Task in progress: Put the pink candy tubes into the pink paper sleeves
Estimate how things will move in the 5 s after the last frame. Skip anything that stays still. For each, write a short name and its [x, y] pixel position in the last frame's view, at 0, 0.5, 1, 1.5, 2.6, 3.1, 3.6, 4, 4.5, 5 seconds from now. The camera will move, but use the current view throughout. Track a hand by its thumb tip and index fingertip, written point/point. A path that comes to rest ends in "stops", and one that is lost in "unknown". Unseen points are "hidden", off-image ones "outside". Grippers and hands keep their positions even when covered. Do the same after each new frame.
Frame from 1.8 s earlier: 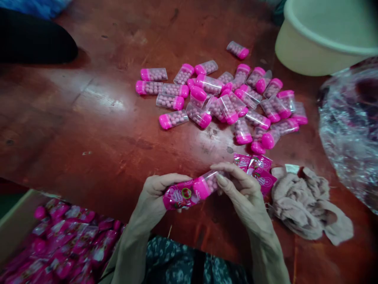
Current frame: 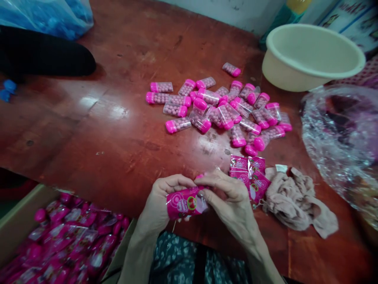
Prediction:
clear candy tube with pink cap: [206, 178] [208, 178] [209, 174] [208, 174] [211, 194] [213, 194] [214, 193] [216, 192] [211, 194] [217, 203]
pink printed sleeve: [186, 203] [179, 196] [185, 191] [185, 193] [179, 197] [186, 201] [186, 201] [187, 194] [184, 182] [195, 183]
left hand: [194, 196]/[195, 188] [181, 193]/[187, 180] [187, 190]/[191, 178] [190, 190]/[193, 182] [183, 190]/[185, 181] [193, 198]/[197, 191] [195, 199]/[197, 192] [181, 181]/[186, 171] [199, 187]/[199, 189] [205, 194]/[203, 191]
right hand: [199, 189]/[193, 184] [213, 176]/[208, 185] [192, 200]/[201, 185] [188, 204]/[192, 208] [222, 186]/[219, 185] [218, 179]/[217, 184] [212, 190]/[212, 182] [210, 191]/[215, 182] [202, 194]/[210, 187] [212, 203]/[227, 201]

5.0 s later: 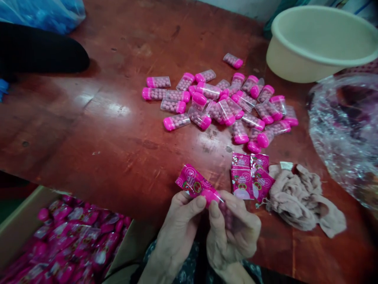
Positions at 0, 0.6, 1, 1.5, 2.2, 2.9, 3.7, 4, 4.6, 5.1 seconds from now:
clear candy tube with pink cap: [217, 205] [211, 197] [203, 191] [208, 202] [208, 191] [194, 188] [197, 185] [195, 187] [222, 180] [250, 192]
pink printed sleeve: [194, 184] [186, 183] [182, 176] [196, 178] [208, 168] [207, 169] [216, 163] [230, 174] [203, 172] [192, 185]
left hand: [205, 195]/[203, 192] [197, 197]/[194, 203] [200, 193]/[196, 186] [203, 190]/[210, 189] [203, 192]/[208, 179] [200, 187]/[194, 179] [198, 185]/[200, 180] [194, 187]/[196, 177] [203, 189]/[200, 175] [188, 178]/[182, 178]
right hand: [212, 205]/[228, 204] [213, 200]/[222, 197] [197, 199]/[199, 189] [203, 206]/[197, 201] [203, 201]/[205, 187] [201, 184]/[194, 186] [221, 166]/[216, 159] [230, 178]/[236, 162] [225, 173]/[217, 175] [245, 188]/[232, 184]

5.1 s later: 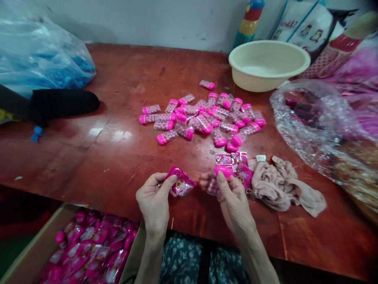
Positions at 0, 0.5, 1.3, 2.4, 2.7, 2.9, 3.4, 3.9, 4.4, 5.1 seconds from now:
clear candy tube with pink cap: [220, 178] [221, 209] [204, 211] [212, 198] [211, 194] [209, 196] [208, 195] [198, 188] [196, 195] [198, 193]
pink printed sleeve: [180, 182] [183, 185] [184, 186] [180, 189] [185, 181] [182, 182] [176, 189] [166, 185] [174, 188] [178, 180]
left hand: [176, 176]/[172, 177] [177, 183]/[178, 186] [176, 182]/[174, 178] [166, 182]/[170, 190] [172, 180]/[173, 185] [169, 180]/[169, 176] [174, 182]/[180, 181] [159, 177]/[165, 175] [172, 188]/[178, 184] [187, 182]/[190, 182]
right hand: [215, 176]/[208, 175] [200, 201]/[203, 200] [194, 204]/[190, 208] [191, 191]/[192, 196] [192, 190]/[192, 193] [189, 194]/[191, 200] [186, 193]/[189, 198] [193, 190]/[190, 195] [187, 195]/[184, 201] [189, 198]/[193, 171]

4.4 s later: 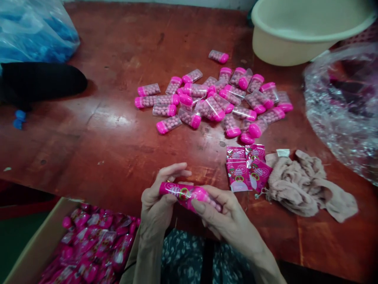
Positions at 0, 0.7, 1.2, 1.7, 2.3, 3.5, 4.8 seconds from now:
clear candy tube with pink cap: [205, 200] [207, 197] [208, 196] [209, 196] [203, 185] [208, 188] [204, 187]
pink printed sleeve: [178, 192] [182, 180] [182, 181] [183, 181] [186, 168] [222, 175] [197, 167]
left hand: [175, 195]/[183, 189] [194, 185]/[197, 183] [192, 183]/[195, 175] [200, 188]/[198, 185] [196, 178]/[203, 180] [214, 192]/[203, 168] [202, 183]/[207, 185]
right hand: [194, 202]/[189, 207] [195, 202]/[201, 169] [194, 203]/[202, 168] [195, 206]/[207, 163] [206, 194]/[212, 170] [206, 180]/[203, 184] [201, 207]/[203, 188]

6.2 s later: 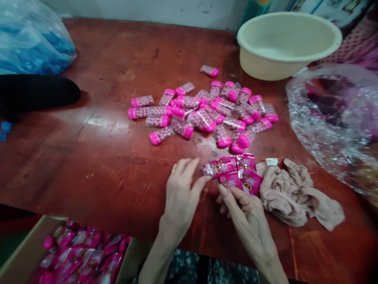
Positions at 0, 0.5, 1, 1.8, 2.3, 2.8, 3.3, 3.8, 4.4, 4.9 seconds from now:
clear candy tube with pink cap: [215, 169] [224, 183] [201, 201] [204, 205] [195, 209] hidden hidden hidden hidden hidden
pink printed sleeve: [223, 166] [230, 177] [201, 193] [202, 198] [194, 205] hidden hidden hidden hidden hidden
second pink printed sleeve: [230, 182] [230, 182] [230, 182] [230, 182] [230, 182] [230, 182] [230, 182] [229, 191] [234, 190] [221, 187]
left hand: [205, 178]/[205, 164] [224, 194]/[227, 180] [200, 190]/[211, 191] [205, 206]/[208, 197] [187, 213]/[188, 205] [222, 225]/[222, 207] [287, 201]/[277, 196] [222, 174]/[228, 167] [237, 184]/[238, 187] [225, 180]/[222, 182]
right hand: [222, 190]/[219, 208] [222, 188]/[219, 184] [197, 217]/[210, 182] [209, 214]/[211, 197] [214, 231]/[217, 211] [296, 210]/[288, 196] [314, 206]/[296, 196] [235, 185]/[233, 188] [237, 193]/[241, 183] [228, 191]/[225, 188]

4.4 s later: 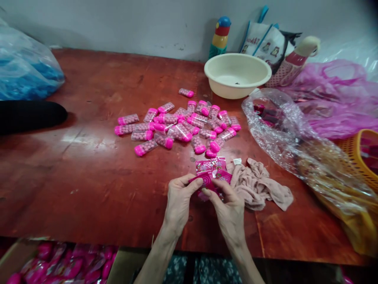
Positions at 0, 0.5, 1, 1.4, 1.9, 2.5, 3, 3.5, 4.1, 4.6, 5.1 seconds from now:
second pink printed sleeve: [205, 186] [195, 185] [183, 186] [176, 188] [156, 182] [161, 183] [167, 183] [164, 178] [169, 175] [173, 172] [170, 170]
second clear candy tube with pink cap: [217, 145] [217, 145] [217, 145] [217, 145] [215, 155] [184, 185] [185, 189] [182, 187] [188, 187] [189, 186] [183, 183]
left hand: [205, 179]/[206, 182] [196, 177]/[195, 180] [185, 180]/[176, 178] [170, 180]/[164, 186] [146, 175]/[143, 178] [153, 176]/[151, 180] [160, 176]/[156, 176] [176, 177]/[174, 172] [178, 180]/[182, 177] [182, 180]/[183, 179] [176, 174]/[181, 180]
right hand: [207, 188]/[210, 180] [200, 186]/[198, 186] [193, 185]/[187, 190] [208, 162]/[203, 156] [209, 157]/[207, 158] [174, 198]/[187, 166] [177, 195]/[180, 172] [182, 193]/[180, 172] [182, 191]/[185, 184] [183, 190]/[188, 182] [181, 190]/[180, 187]

